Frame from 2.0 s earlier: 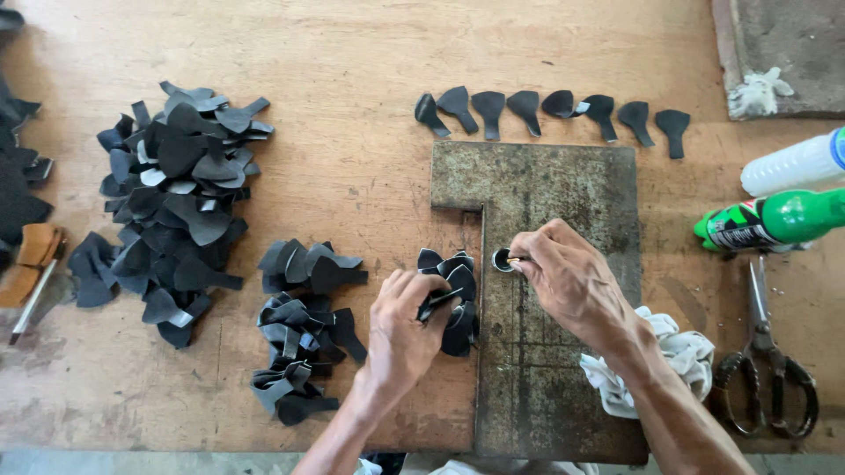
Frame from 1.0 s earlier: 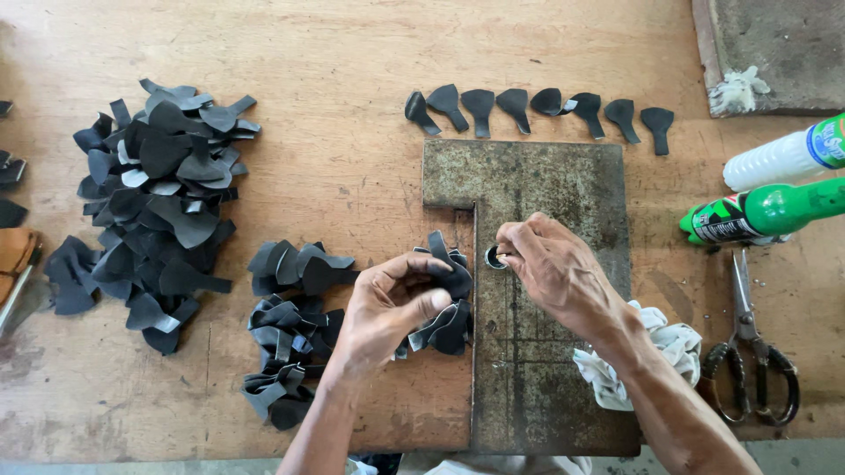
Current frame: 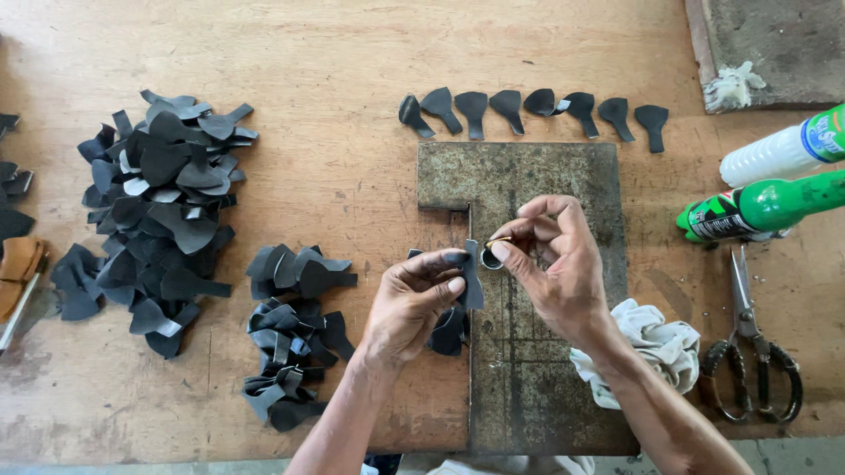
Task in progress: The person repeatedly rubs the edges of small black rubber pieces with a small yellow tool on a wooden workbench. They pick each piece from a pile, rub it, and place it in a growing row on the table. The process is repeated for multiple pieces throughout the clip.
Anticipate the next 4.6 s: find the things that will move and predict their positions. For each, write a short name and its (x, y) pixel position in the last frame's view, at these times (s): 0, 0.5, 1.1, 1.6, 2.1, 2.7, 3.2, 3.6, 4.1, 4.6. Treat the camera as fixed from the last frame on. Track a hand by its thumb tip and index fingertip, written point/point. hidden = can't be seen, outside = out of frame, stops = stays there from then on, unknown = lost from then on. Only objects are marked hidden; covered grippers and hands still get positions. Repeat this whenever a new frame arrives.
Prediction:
small yellow tool: (499, 240) (493, 245) (485, 261) (487, 265) (485, 269) (492, 269) (496, 276) (488, 263) (483, 266) (481, 270)
black rubber piece: (471, 277) (475, 273) (468, 270) (466, 268) (465, 268) (461, 273) (456, 273) (455, 265) (451, 249) (452, 242)
left hand: (455, 280)/(459, 257) (459, 279)/(460, 252) (454, 278)/(455, 247) (452, 275)/(453, 247) (450, 274)/(448, 244) (461, 282)/(460, 246) (451, 274)/(448, 258) (451, 267)/(446, 250) (447, 251)/(440, 239) (443, 243)/(434, 235)
right hand: (498, 246)/(523, 214) (492, 250)/(517, 221) (482, 268)/(505, 233) (486, 272)/(506, 242) (485, 274)/(509, 246) (493, 277)/(522, 247) (493, 281)/(520, 258) (486, 272)/(516, 247) (483, 272)/(512, 255) (482, 272)/(507, 258)

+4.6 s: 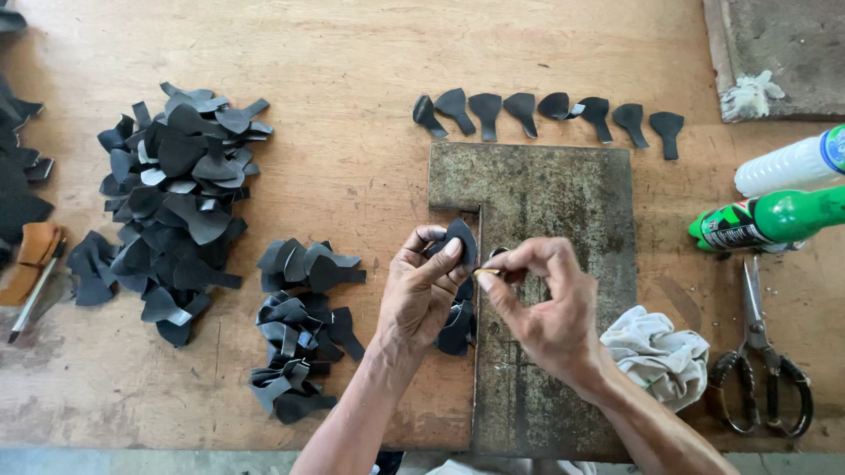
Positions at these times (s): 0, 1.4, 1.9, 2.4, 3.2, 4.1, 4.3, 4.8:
small yellow tool: (488, 272) (507, 238) (514, 231) (504, 248) (504, 257) (498, 276) (515, 261) (526, 258)
black rubber piece: (459, 243) (478, 253) (479, 252) (476, 247) (473, 240) (475, 230) (456, 211) (405, 134)
left hand: (451, 243)/(442, 235) (470, 269)/(468, 241) (468, 265)/(468, 240) (466, 258)/(467, 234) (464, 264)/(460, 228) (468, 257)/(461, 221) (457, 239)/(447, 206) (409, 155)/(398, 133)
right hand: (489, 274)/(515, 260) (508, 245)/(541, 228) (513, 237)/(548, 220) (503, 252)/(534, 236) (502, 262)/(532, 246) (499, 283)/(521, 269) (513, 267)/(536, 253) (528, 266)/(548, 249)

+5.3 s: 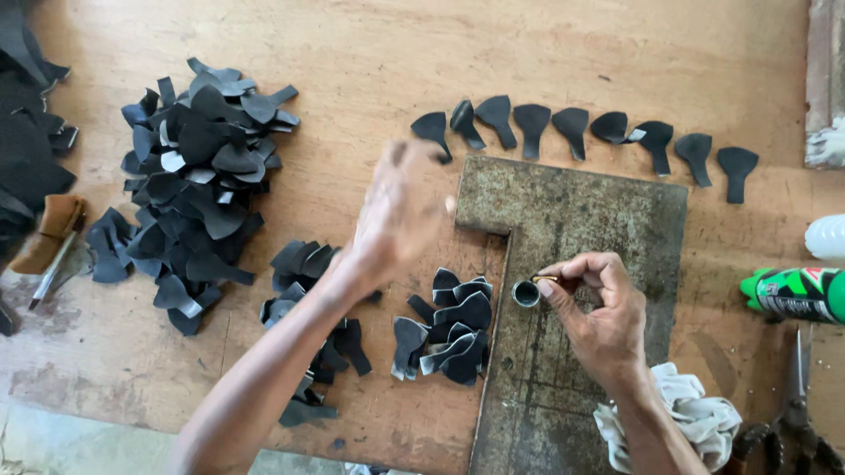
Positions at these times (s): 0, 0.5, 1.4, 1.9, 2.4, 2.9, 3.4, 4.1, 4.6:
small yellow tool: (547, 277) (535, 286) (536, 282) (538, 275) (540, 270) (536, 266) (524, 277) (513, 291) (518, 296)
black rubber piece: hidden hidden (444, 303) (453, 268) (491, 294) (496, 298) (498, 292) (490, 294) (486, 292)
left hand: (441, 205)/(430, 156) (472, 323)/(474, 275) (468, 334)/(450, 292) (455, 280)/(444, 267) (480, 295)/(490, 271) (484, 301)/(496, 267) (485, 296)/(496, 258) (477, 297)/(488, 260) (472, 295)/(482, 259)
right hand: (545, 284)/(569, 272) (535, 290)/(546, 274) (530, 287)/(542, 266) (531, 281)/(551, 259) (535, 278)/(564, 254) (531, 272)/(564, 247) (519, 285)/(550, 262) (509, 298)/(538, 270) (516, 301)/(550, 280)

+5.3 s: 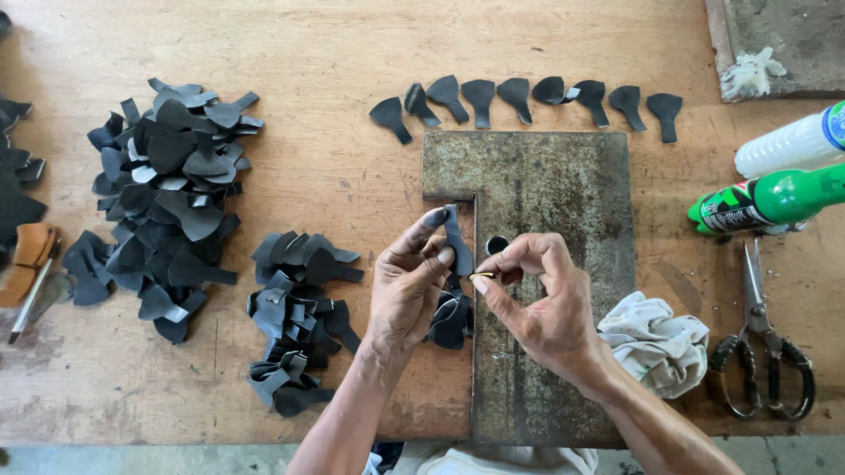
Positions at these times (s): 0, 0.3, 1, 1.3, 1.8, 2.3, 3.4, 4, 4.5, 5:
small yellow tool: (483, 274) (497, 259) (493, 251) (503, 259) (497, 256) (491, 263) (470, 276) (496, 243) (489, 259) (482, 260)
black rubber piece: (457, 245) (462, 268) (471, 272) (476, 276) (471, 273) (455, 257) (444, 246) (468, 262) (463, 259) (460, 251)
left hand: (449, 253)/(442, 214) (463, 269)/(448, 206) (469, 270)/(458, 211) (475, 275)/(465, 216) (468, 270)/(460, 216) (450, 255)/(447, 214) (439, 245)/(428, 212) (462, 261)/(464, 225) (457, 258)/(455, 223) (451, 254)/(433, 236)
right hand: (482, 282)/(510, 259) (495, 268)/(525, 243) (493, 259)/(518, 234) (501, 268)/(529, 246) (496, 263)/(524, 241) (490, 268)/(519, 252) (467, 280)/(492, 263) (495, 251)/(525, 229) (486, 265)/(512, 242) (480, 266)/(508, 245)

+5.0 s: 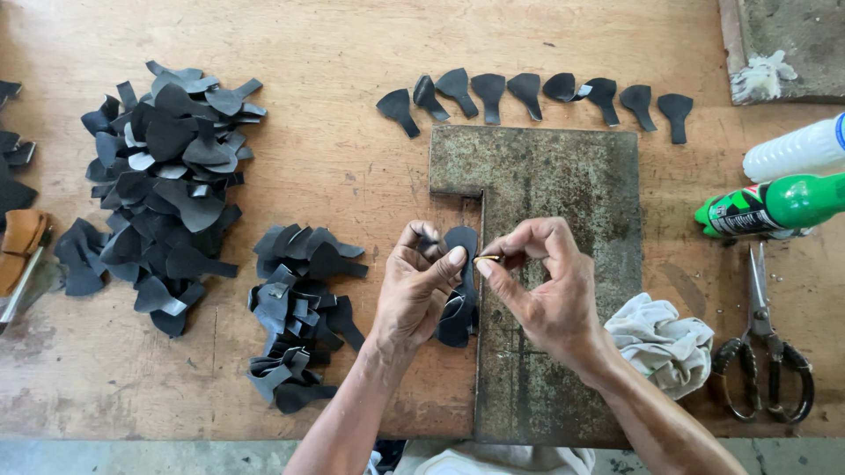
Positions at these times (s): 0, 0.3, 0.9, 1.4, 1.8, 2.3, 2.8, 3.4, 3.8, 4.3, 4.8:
small yellow tool: (487, 259) (495, 250) (490, 270) (495, 280) (510, 274) (538, 319) (585, 327) (601, 314) (547, 281) (511, 245) (520, 241)
black rubber piece: (463, 248) (467, 246) (465, 243) (466, 238) (474, 248) (545, 219) (632, 186) (677, 173) stops
black rubber piece: hidden hidden hidden hidden hidden hidden hidden hidden hidden (452, 314) (449, 293)
left hand: (454, 251)/(436, 233) (455, 253)/(454, 234) (458, 262)/(454, 224) (462, 263)/(456, 219) (467, 262)/(465, 228) (529, 233)/(543, 208) (629, 184)/(635, 179) (648, 216)/(659, 211) (485, 265)/(494, 255) (464, 336)/(452, 323) (459, 295)/(465, 280)
right hand: (484, 265)/(514, 244) (494, 259)/(523, 238) (488, 275)/(512, 256) (494, 290)/(517, 266) (510, 283)/(528, 262) (533, 330)/(558, 312) (577, 336)/(610, 323) (598, 321)/(625, 304) (545, 293)/(557, 273) (521, 247)/(513, 232) (514, 248)/(520, 227)

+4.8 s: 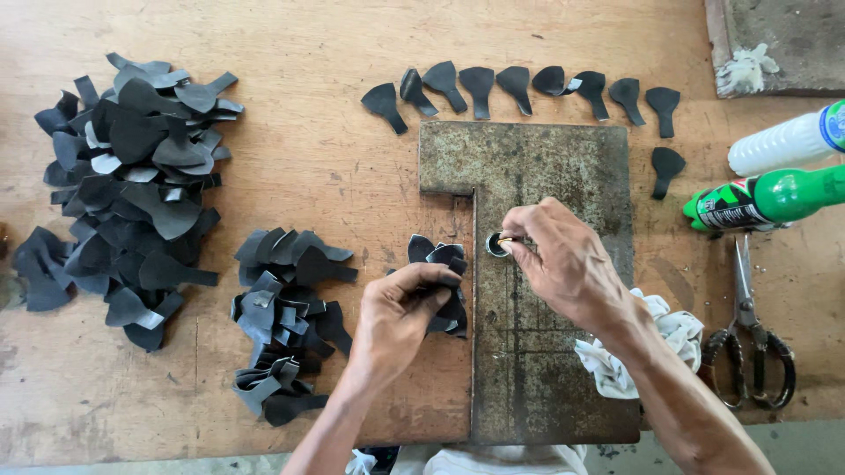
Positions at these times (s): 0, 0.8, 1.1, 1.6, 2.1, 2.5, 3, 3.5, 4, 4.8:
small yellow tool: (511, 239) (503, 231) (496, 240) (488, 257) (499, 274) (496, 256) (492, 272) (500, 260) (499, 257) (490, 263)
black rubber piece: (441, 293) (474, 271) (474, 268) (467, 264) (461, 256) (468, 264) (456, 246) (462, 258) (462, 260) (452, 245)
left hand: (450, 294)/(457, 279) (464, 273)/(464, 245) (461, 269)/(463, 241) (455, 266)/(457, 238) (450, 257)/(447, 229) (457, 264)/(457, 236) (448, 252)/(442, 220) (461, 259)/(457, 212) (464, 264)/(460, 216) (447, 248)/(444, 209)
right hand: (505, 245)/(511, 224) (499, 238)/(524, 211) (492, 247)/(516, 218) (484, 265)/(506, 232) (495, 279)/(518, 254) (493, 261)/(520, 235) (489, 282)/(515, 252) (500, 267)/(526, 243) (498, 263)/(523, 239) (489, 268)/(514, 248)

